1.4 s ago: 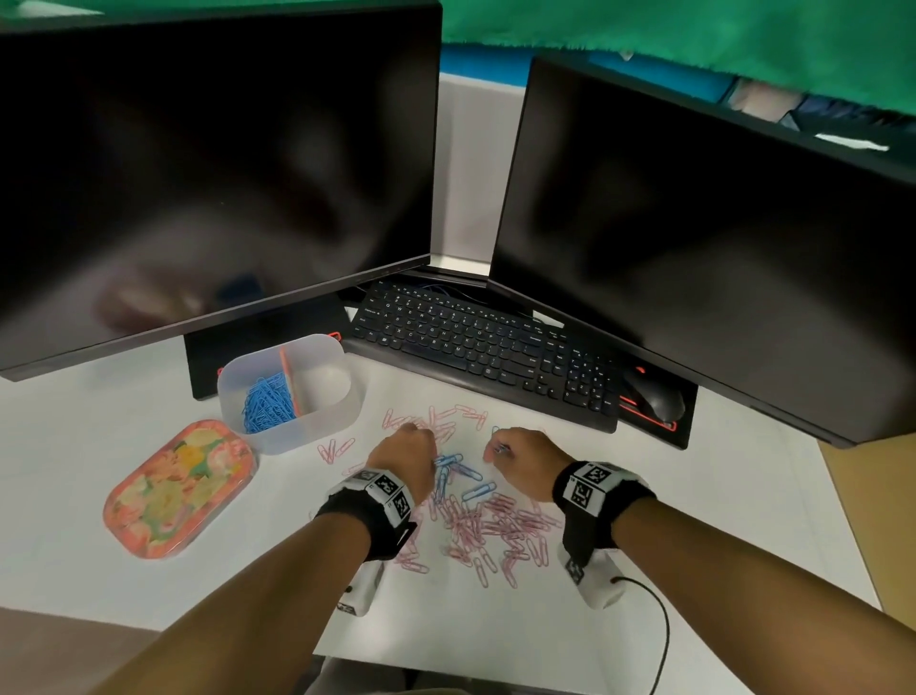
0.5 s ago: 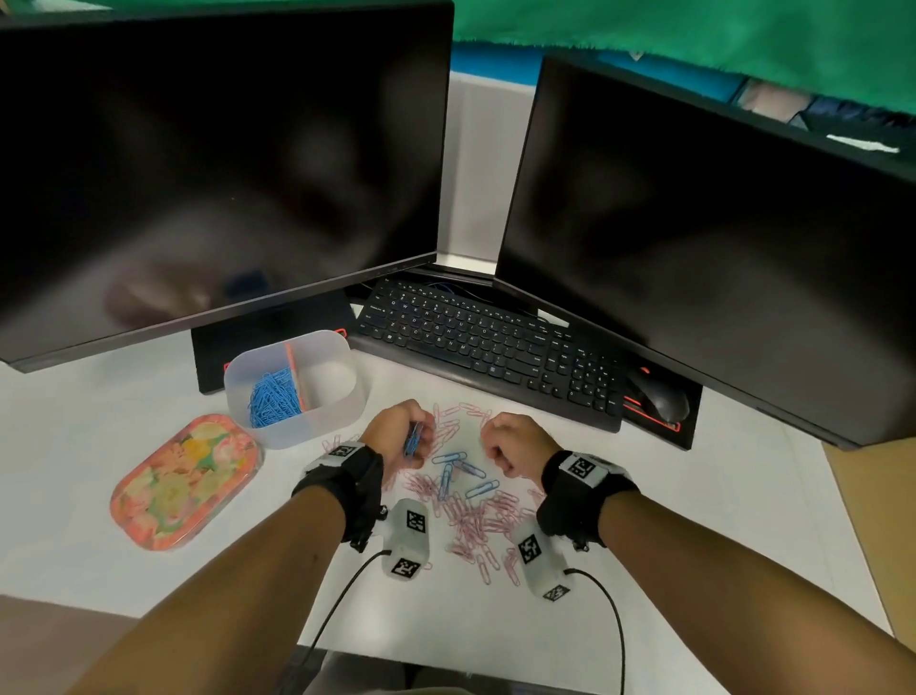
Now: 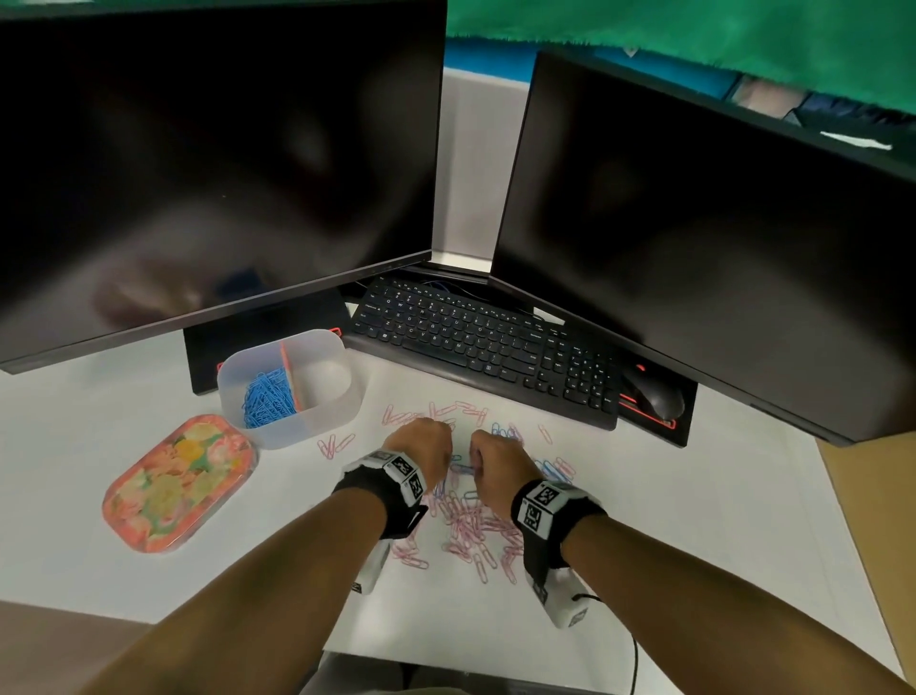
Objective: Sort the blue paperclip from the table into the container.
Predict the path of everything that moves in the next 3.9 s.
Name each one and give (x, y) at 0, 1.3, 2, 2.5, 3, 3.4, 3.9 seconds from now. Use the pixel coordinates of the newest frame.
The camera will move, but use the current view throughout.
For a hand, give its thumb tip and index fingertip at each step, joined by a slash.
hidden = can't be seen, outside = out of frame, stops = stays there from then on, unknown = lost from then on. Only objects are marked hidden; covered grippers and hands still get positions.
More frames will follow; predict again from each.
left hand: (438, 449)/(442, 447) (225, 341)/(233, 341) (368, 401)/(384, 404) (448, 471)/(434, 460) (438, 448)/(439, 449) (469, 422)/(483, 428) (474, 437)/(468, 434)
right hand: (493, 471)/(478, 467) (281, 378)/(272, 384) (422, 388)/(410, 391) (483, 491)/(475, 485) (495, 473)/(475, 469) (574, 474)/(564, 462) (575, 478)/(570, 470)

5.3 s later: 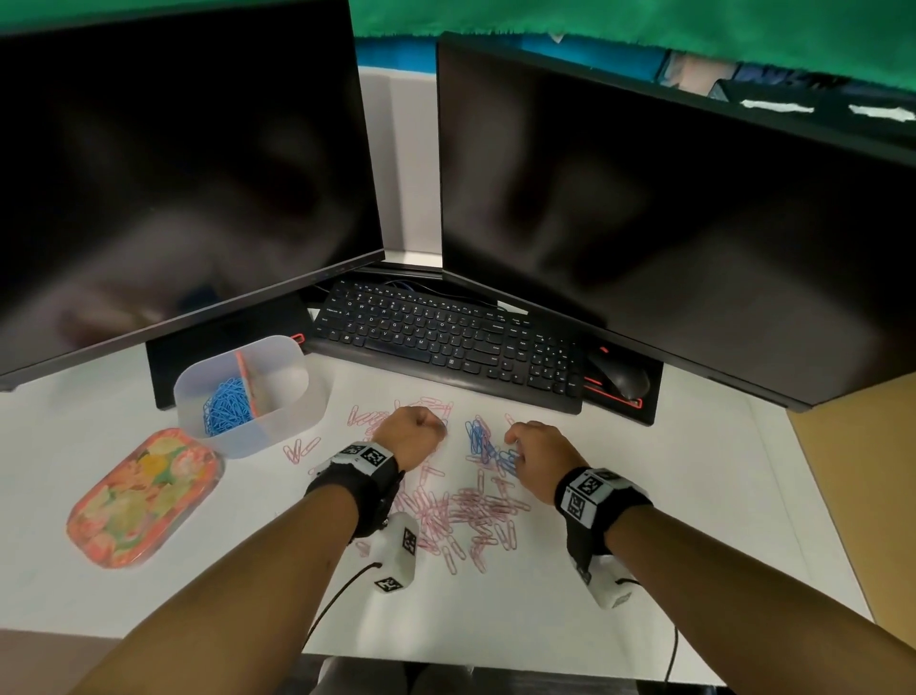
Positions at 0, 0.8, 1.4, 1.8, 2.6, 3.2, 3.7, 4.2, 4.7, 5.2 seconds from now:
bunch of blue paperclips: hidden hidden hidden hidden (444, 430) (286, 430) hidden hidden hidden hidden
bunch of blue paperclips: hidden (541, 457) (524, 440) (518, 444) (505, 454) (392, 422) (233, 386) hidden hidden hidden
left hand: (437, 430)/(445, 437) (459, 417)/(456, 429) (446, 435)/(447, 436) (445, 437)/(441, 430) (432, 443)/(446, 446) (286, 383)/(297, 401) (180, 359)/(192, 359) (255, 359)/(262, 357) (427, 437)/(449, 430) (445, 456)/(463, 438)
right hand: (521, 455)/(508, 436) (535, 442)/(524, 453) (526, 456)/(514, 448) (518, 463)/(502, 445) (490, 434)/(480, 443) (370, 404)/(363, 410) (223, 375)/(209, 375) (320, 366)/(312, 368) (529, 459)/(510, 462) (512, 477)/(509, 481)

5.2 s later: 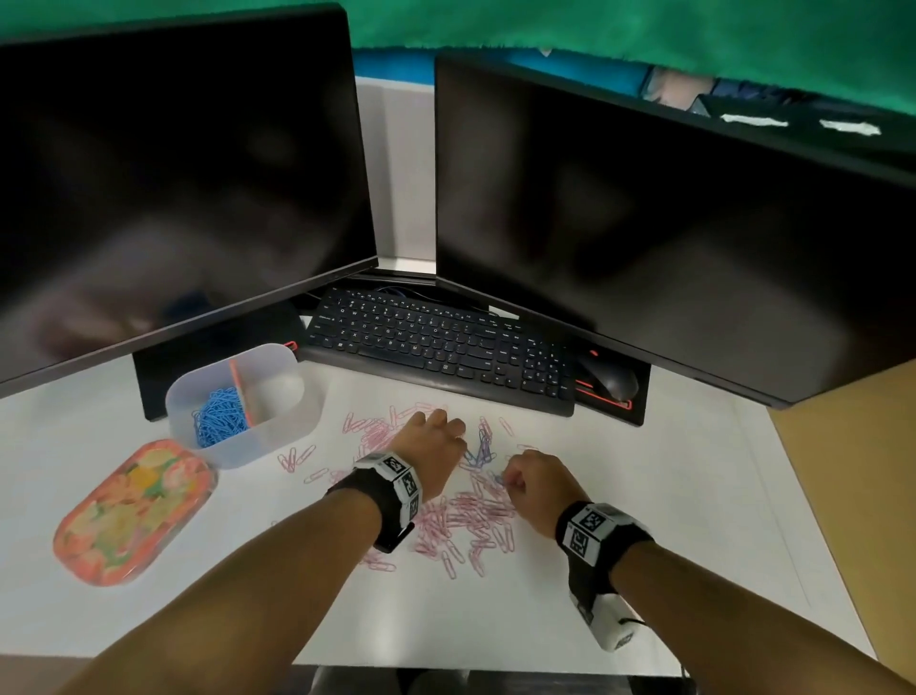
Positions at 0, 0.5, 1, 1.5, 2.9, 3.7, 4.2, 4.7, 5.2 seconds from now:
bunch of blue paperclips: hidden hidden hidden (456, 439) hidden (395, 439) (227, 418) hidden hidden
left hand: (443, 461)/(459, 442) (444, 463)/(453, 449) (447, 461)/(450, 441) (445, 441)/(460, 422) (467, 459)/(469, 453) (412, 441)/(425, 429) (211, 399)/(225, 410) (172, 404)/(184, 386) (292, 460)/(307, 454)
right hand: (509, 480)/(506, 484) (524, 477)/(506, 476) (507, 458)/(480, 452) (520, 443)/(505, 445) (511, 460)/(504, 466) (453, 448)/(441, 442) (315, 400)/(301, 400) (201, 390)/(185, 383) (400, 455)/(382, 456)

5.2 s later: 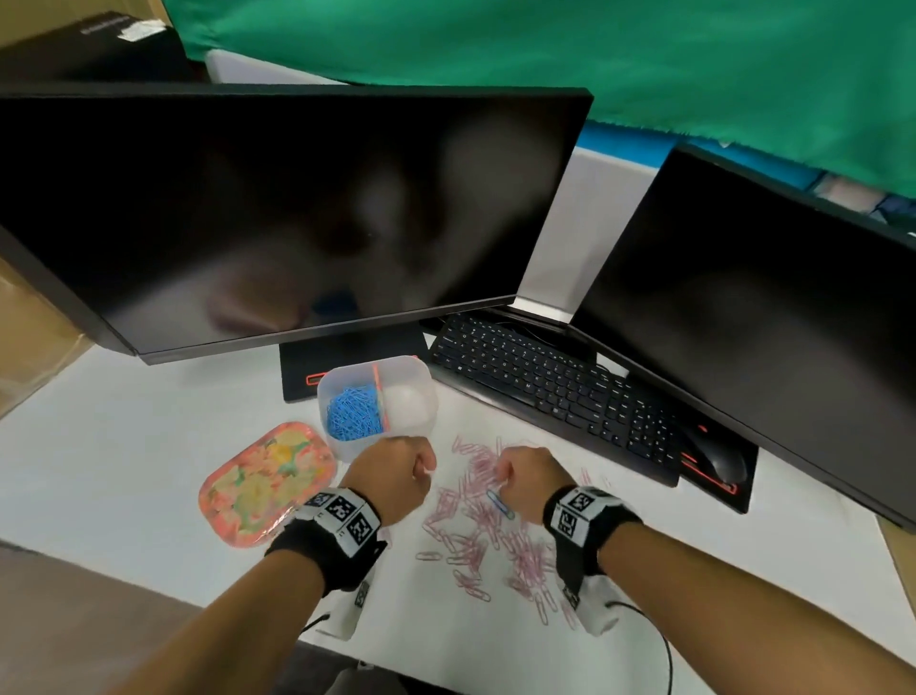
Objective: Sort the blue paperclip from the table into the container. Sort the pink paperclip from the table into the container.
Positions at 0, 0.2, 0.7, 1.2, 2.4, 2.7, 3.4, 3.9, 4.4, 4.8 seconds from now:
pile of pink paperclips: (494, 530) (494, 530) (494, 530) (494, 530) (494, 530) (494, 530) (528, 545) (519, 545) (517, 537) (503, 539)
left hand: (422, 471)/(434, 468) (404, 507)/(413, 494) (382, 504)/(387, 463) (412, 541)/(424, 483) (516, 510)/(512, 454) (524, 528)/(536, 474) (495, 577)/(483, 492) (425, 588)/(407, 505) (492, 538)/(507, 489) (493, 495)/(508, 488)
right hand: (515, 489)/(499, 487) (511, 500)/(496, 495) (456, 444)/(441, 443) (435, 417)/(427, 413) (549, 532)/(561, 487) (560, 497)/(579, 462) (573, 567)/(590, 516) (592, 621)/(622, 556) (519, 574)/(542, 494) (522, 522)/(510, 508)

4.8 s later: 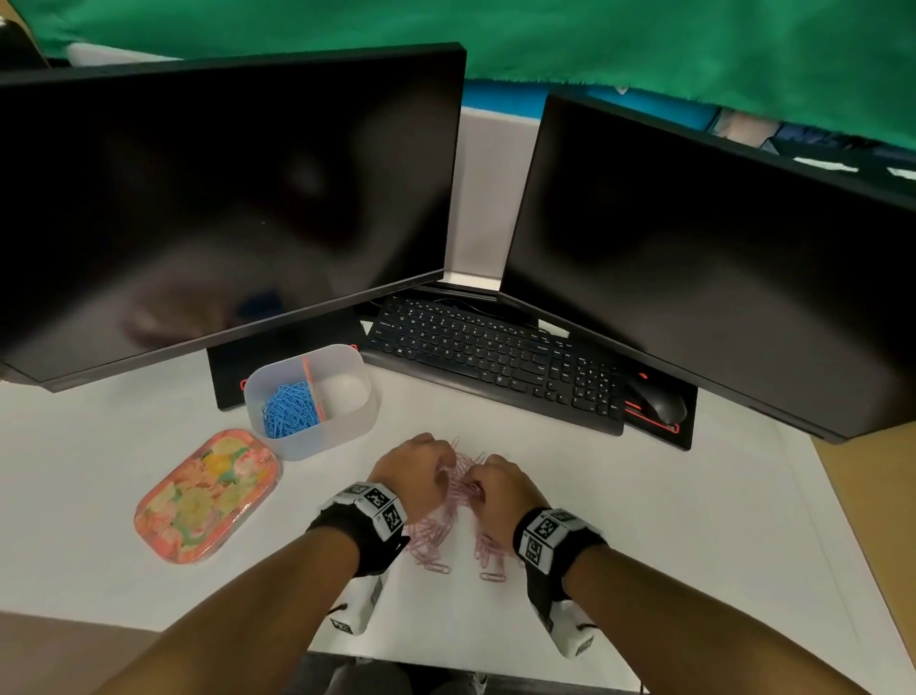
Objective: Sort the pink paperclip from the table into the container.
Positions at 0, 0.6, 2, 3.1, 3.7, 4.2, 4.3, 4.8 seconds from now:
handful of pink paperclips: (449, 474) (443, 455) (400, 467) (335, 376) (343, 393) stops
pile of pink paperclips: (455, 510) (473, 513) (473, 513) (473, 513) (473, 513) (491, 521) (490, 519) (470, 524)
left hand: (439, 470)/(456, 460) (436, 408)/(467, 433) (398, 445)/(422, 452) (331, 360)/(342, 354) (415, 429)/(432, 412) (432, 530)/(472, 486) (433, 527)/(468, 483) (384, 558)/(386, 496)
right hand: (472, 491)/(461, 480) (444, 433)/(438, 429) (476, 451)/(458, 448) (465, 415)/(446, 399) (504, 482)/(495, 434) (529, 515)/(532, 456) (523, 534)/(522, 472) (568, 572)/(561, 513)

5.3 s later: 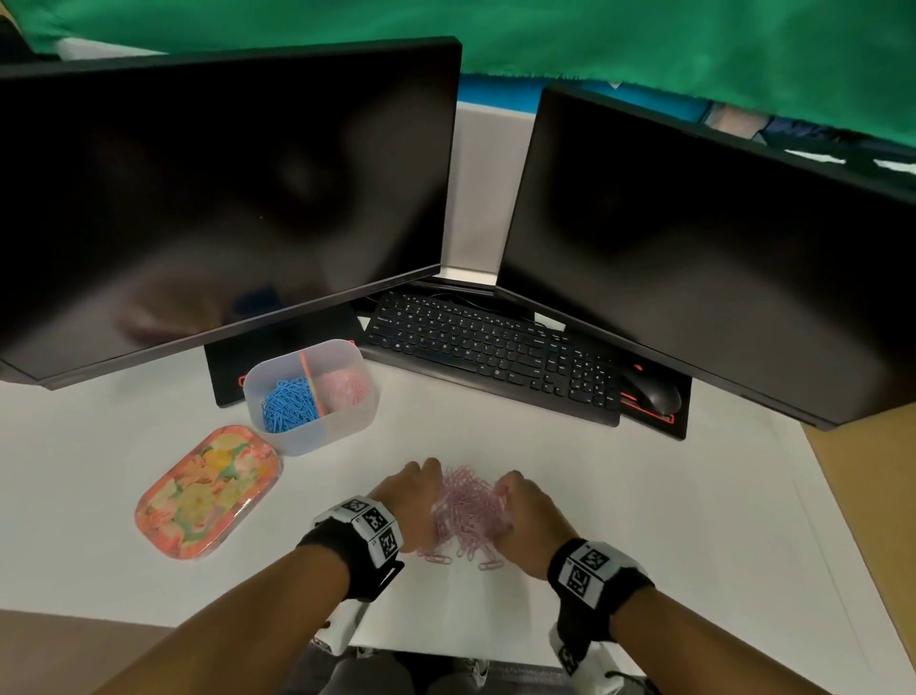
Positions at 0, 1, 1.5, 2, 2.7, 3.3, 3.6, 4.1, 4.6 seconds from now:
bunch of pink paperclips: hidden (452, 479) (424, 439) (345, 374) hidden hidden hidden hidden hidden
bunch of pink paperclips: hidden (494, 480) (496, 466) (452, 442) (334, 358) hidden hidden hidden hidden
left hand: (432, 537)/(434, 489) (440, 477)/(459, 469) (423, 446)/(435, 438) (353, 377)/(348, 383) (351, 468)/(355, 466) (410, 499)/(417, 447) (427, 530)/(451, 467) (408, 542)/(417, 494) (441, 579)/(443, 477)
right hand: (485, 530)/(493, 494) (496, 485)/(488, 492) (492, 478)/(479, 474) (447, 451)/(434, 450) (337, 364)/(329, 358) (474, 460)/(462, 419) (480, 525)/(462, 472) (515, 550)/(525, 485) (500, 569)/(518, 497)

